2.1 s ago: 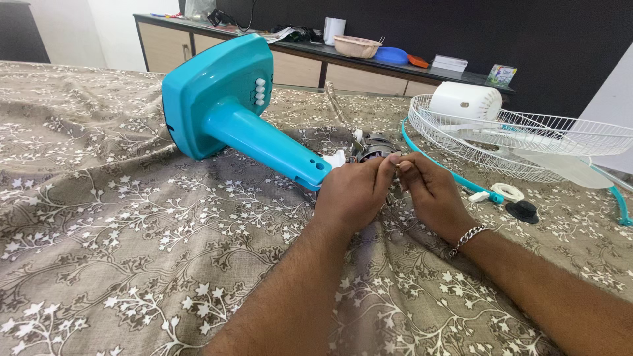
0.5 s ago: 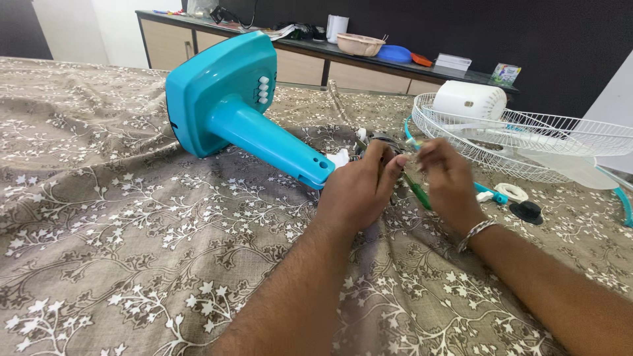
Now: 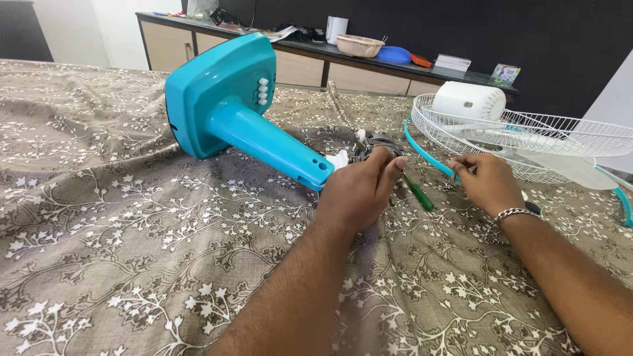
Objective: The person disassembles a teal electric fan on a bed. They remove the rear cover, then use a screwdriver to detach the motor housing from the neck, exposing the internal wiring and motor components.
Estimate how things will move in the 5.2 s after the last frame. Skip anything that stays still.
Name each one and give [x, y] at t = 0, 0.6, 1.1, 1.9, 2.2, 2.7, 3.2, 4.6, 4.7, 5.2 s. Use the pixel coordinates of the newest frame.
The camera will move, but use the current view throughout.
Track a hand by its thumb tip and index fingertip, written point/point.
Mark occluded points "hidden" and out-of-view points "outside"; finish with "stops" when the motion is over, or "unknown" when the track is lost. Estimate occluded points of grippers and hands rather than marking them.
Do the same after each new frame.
teal fan base with neck: [235, 116] [235, 116] [236, 116] [226, 104] [194, 105] [203, 111] stops
metal fan motor with white bracket: [377, 151] [377, 152] [372, 160] stops
left hand: [401, 161]/[387, 165] [401, 163]/[386, 169] [275, 126]/[230, 129] [252, 143]/[188, 121] [217, 150]/[146, 101] [359, 199]/[313, 141] [352, 205]/[333, 156] [339, 185]/[316, 159] [337, 188]/[315, 162] [365, 199]/[348, 153]
right hand: [450, 165]/[455, 170] [448, 177]/[451, 175] [405, 182]/[409, 174] [396, 196]/[386, 187] [409, 173]/[411, 163] [410, 189]/[411, 183] [413, 188]/[414, 177] [390, 197]/[388, 178] [389, 195]/[391, 177] [401, 183]/[397, 166]

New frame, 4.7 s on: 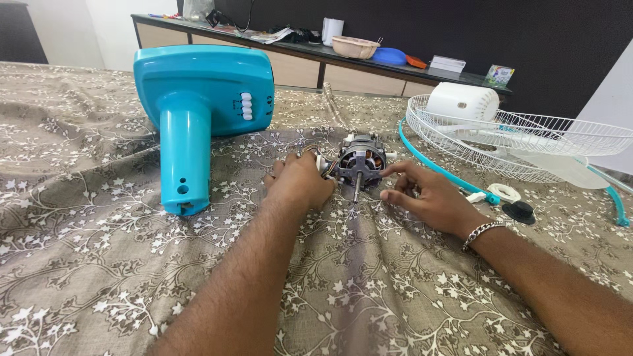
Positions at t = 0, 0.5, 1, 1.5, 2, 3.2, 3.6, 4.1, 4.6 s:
metal fan motor with white bracket: [361, 160] [363, 161] [359, 162] [352, 165] [361, 164] [358, 178] stops
green screwdriver: [409, 189] [409, 189] [409, 186] [409, 184] [419, 170] [408, 167] [407, 163] [414, 170] [416, 173]
left hand: [331, 188]/[309, 162] [358, 199]/[341, 153] [321, 182]/[335, 144] [353, 171]/[329, 119] [368, 190]/[357, 140] [368, 161]/[373, 160] [376, 157]/[383, 152] [380, 163]/[380, 154] [380, 163]/[375, 152]
right hand: [382, 194]/[384, 177] [394, 183]/[390, 166] [399, 179]/[405, 172] [405, 189]/[417, 188] [406, 175]/[411, 177] [405, 164]/[411, 166] [412, 164]/[413, 161] [411, 166]/[413, 167] [420, 163]/[424, 170]

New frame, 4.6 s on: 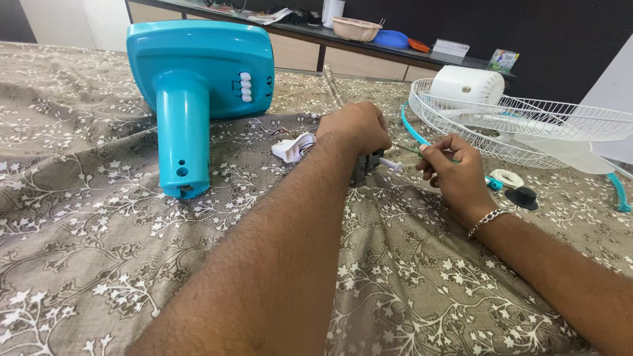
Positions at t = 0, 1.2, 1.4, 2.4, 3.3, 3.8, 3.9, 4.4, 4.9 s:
green screwdriver: [425, 154] [421, 155] [414, 157] [421, 158] [419, 155] [418, 152] [420, 154] [411, 141] [410, 156]
left hand: [384, 147]/[379, 136] [378, 132]/[378, 131] [380, 137]/[382, 136] [377, 143]/[384, 139] [386, 143]/[388, 141] [382, 142]/[385, 141] [381, 142]/[385, 141] stops
right hand: [424, 147]/[429, 155] [416, 151]/[419, 152] [419, 147]/[413, 168] [407, 157]/[421, 161] [415, 166]/[412, 146] [417, 154]/[405, 162] [423, 149]/[404, 153] [418, 148]/[402, 157] [414, 155]/[407, 165]

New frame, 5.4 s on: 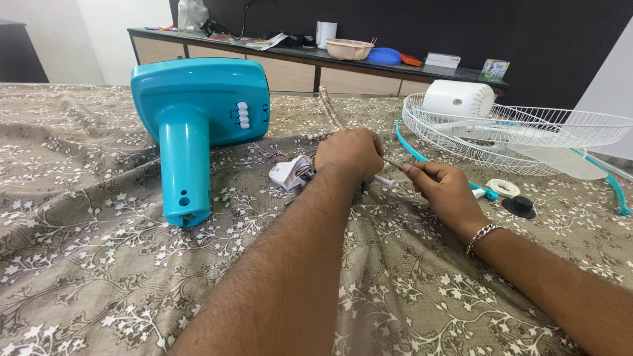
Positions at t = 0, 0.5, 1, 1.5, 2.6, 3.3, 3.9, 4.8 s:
metal fan motor with white bracket: [359, 183] [360, 184] [359, 181] [359, 182] [359, 183] [352, 175] stops
green screwdriver: [405, 169] [402, 173] [406, 173] [417, 173] [416, 173] [418, 176] [420, 177] [416, 174]
left hand: [373, 161]/[378, 157] [374, 163]/[378, 160] [375, 160]/[379, 159] [374, 162]/[380, 159] [375, 162]/[381, 148] [376, 161]/[381, 152] [376, 162]/[381, 155] [376, 157]/[363, 143]
right hand: [407, 169]/[401, 174] [406, 169]/[403, 188] [408, 167]/[401, 179] [408, 170]/[417, 166] [410, 175]/[412, 179] [406, 175]/[415, 183] [406, 177]/[410, 182] [411, 170]/[414, 177]

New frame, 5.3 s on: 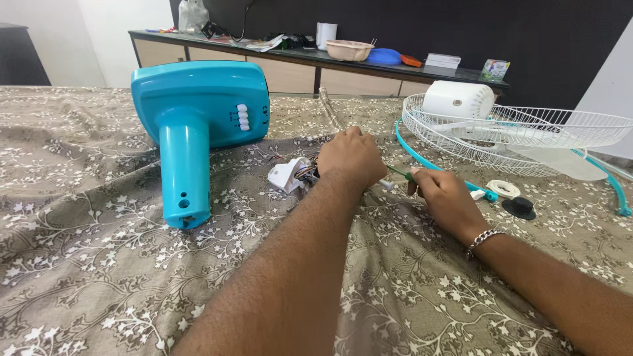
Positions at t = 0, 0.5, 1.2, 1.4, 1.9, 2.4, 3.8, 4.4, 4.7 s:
green screwdriver: [408, 176] [411, 176] [411, 180] [411, 179] [416, 176] [411, 158] [394, 149] stops
left hand: [371, 157]/[361, 145] [370, 163]/[358, 148] [369, 163]/[356, 153] [368, 163]/[357, 155] [369, 163]/[357, 151] [376, 176]/[371, 144] [373, 168]/[370, 150] [376, 171]/[369, 155] [376, 169]/[370, 160]
right hand: [413, 170]/[411, 195] [408, 174]/[414, 186] [402, 179]/[408, 186] [398, 183]/[411, 181] [402, 180]/[410, 173] [417, 162]/[410, 162] [391, 155]/[392, 155] stops

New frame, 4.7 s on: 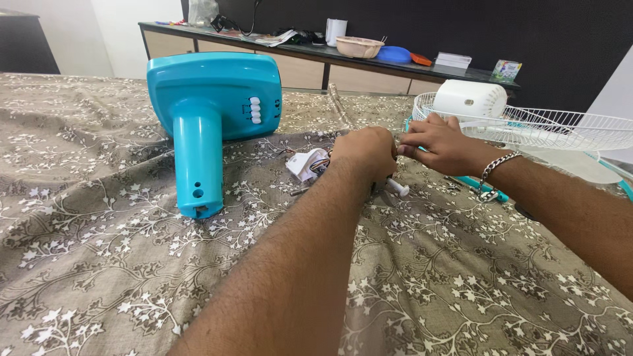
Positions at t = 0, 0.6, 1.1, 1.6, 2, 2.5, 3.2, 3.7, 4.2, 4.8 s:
green screwdriver: [405, 146] [410, 153] [402, 150] [409, 155] [409, 159] [431, 159] [444, 174] [413, 170] [418, 170] [427, 171]
left hand: [387, 165]/[381, 156] [391, 164]/[381, 156] [396, 167]/[377, 157] [398, 164]/[375, 153] [397, 168]/[375, 155] [394, 164]/[376, 158] [371, 199]/[365, 153] [363, 205]/[368, 151] [389, 171]/[385, 125] [357, 197]/[361, 139]
right hand: [402, 154]/[401, 152] [399, 157]/[400, 171] [390, 152]/[397, 170] [395, 158]/[401, 170] [397, 167]/[399, 160] [417, 169]/[423, 167] [422, 176]/[429, 182] [394, 170]/[386, 184] [396, 169]/[392, 168] [402, 166]/[400, 163]

